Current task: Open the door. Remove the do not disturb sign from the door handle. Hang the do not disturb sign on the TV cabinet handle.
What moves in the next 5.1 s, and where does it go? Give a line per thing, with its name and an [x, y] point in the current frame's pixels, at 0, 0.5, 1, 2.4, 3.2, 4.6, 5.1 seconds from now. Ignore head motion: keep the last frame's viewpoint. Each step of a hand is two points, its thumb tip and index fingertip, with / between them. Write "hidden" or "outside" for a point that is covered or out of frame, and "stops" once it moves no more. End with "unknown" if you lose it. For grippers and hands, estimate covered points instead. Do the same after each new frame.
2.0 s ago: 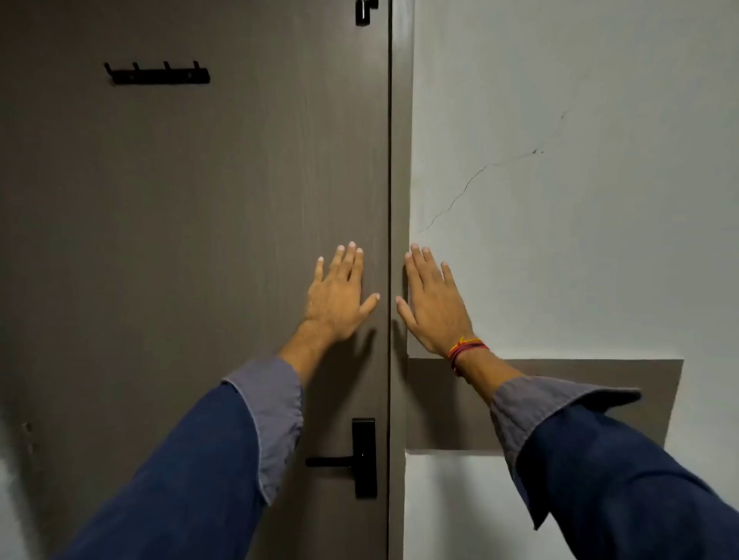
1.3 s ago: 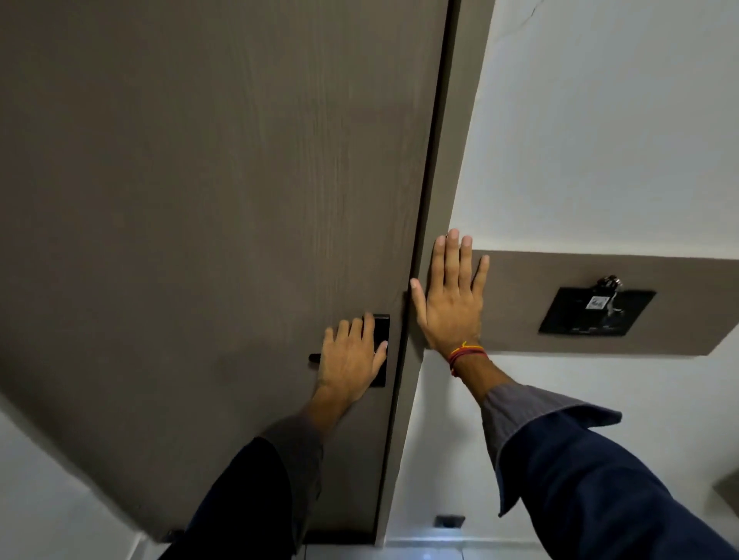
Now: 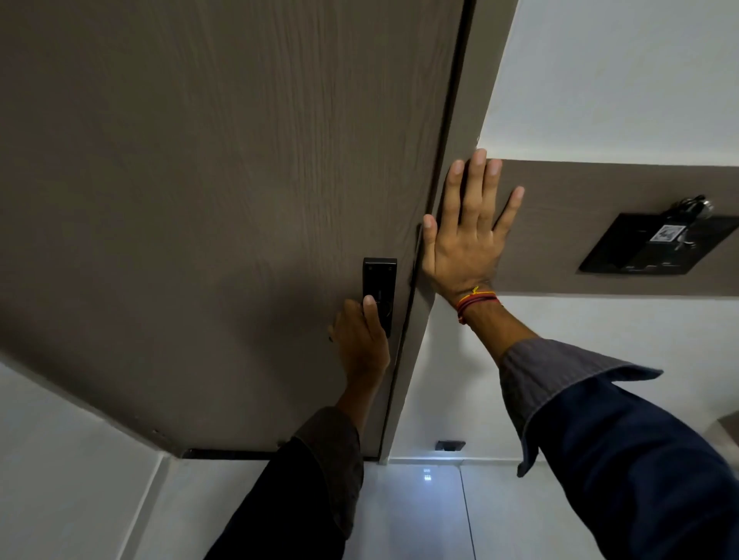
brown wooden door with black lever handle: [237, 185] [206, 170] [198, 213] [139, 313] [126, 316] [357, 482] [357, 482]
white do not disturb sign: hidden hidden hidden [399, 454] [389, 449] [675, 440] outside
left hand: [362, 298]/[369, 319] [379, 318]/[349, 332] [383, 344]/[348, 353] [352, 485]/[285, 457] [343, 514]/[276, 478] [653, 419]/[645, 431] outside
right hand: [435, 208]/[468, 164] [445, 215]/[474, 162] [453, 237]/[472, 174] [449, 278]/[478, 209] [360, 386]/[359, 401] [677, 381]/[667, 384] outside

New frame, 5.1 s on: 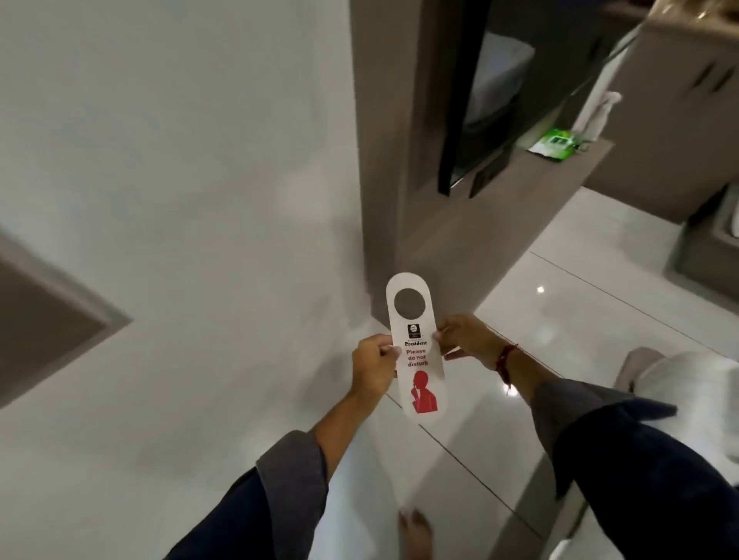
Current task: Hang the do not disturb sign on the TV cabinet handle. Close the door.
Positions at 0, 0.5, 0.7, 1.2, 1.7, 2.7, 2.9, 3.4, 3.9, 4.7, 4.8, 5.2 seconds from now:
white do not disturb sign: [416, 348] [445, 285] [440, 283] [440, 284] [431, 292] hidden hidden hidden hidden hidden hidden hidden
left hand: [398, 347]/[401, 344] [429, 285]/[425, 289] [426, 285]/[423, 289] [425, 285]/[422, 295] [349, 331]/[339, 304] unknown
right hand: [438, 338]/[434, 339] [462, 284]/[459, 284] [456, 288]/[451, 282] [447, 291]/[450, 276] [365, 309]/[369, 294] unknown

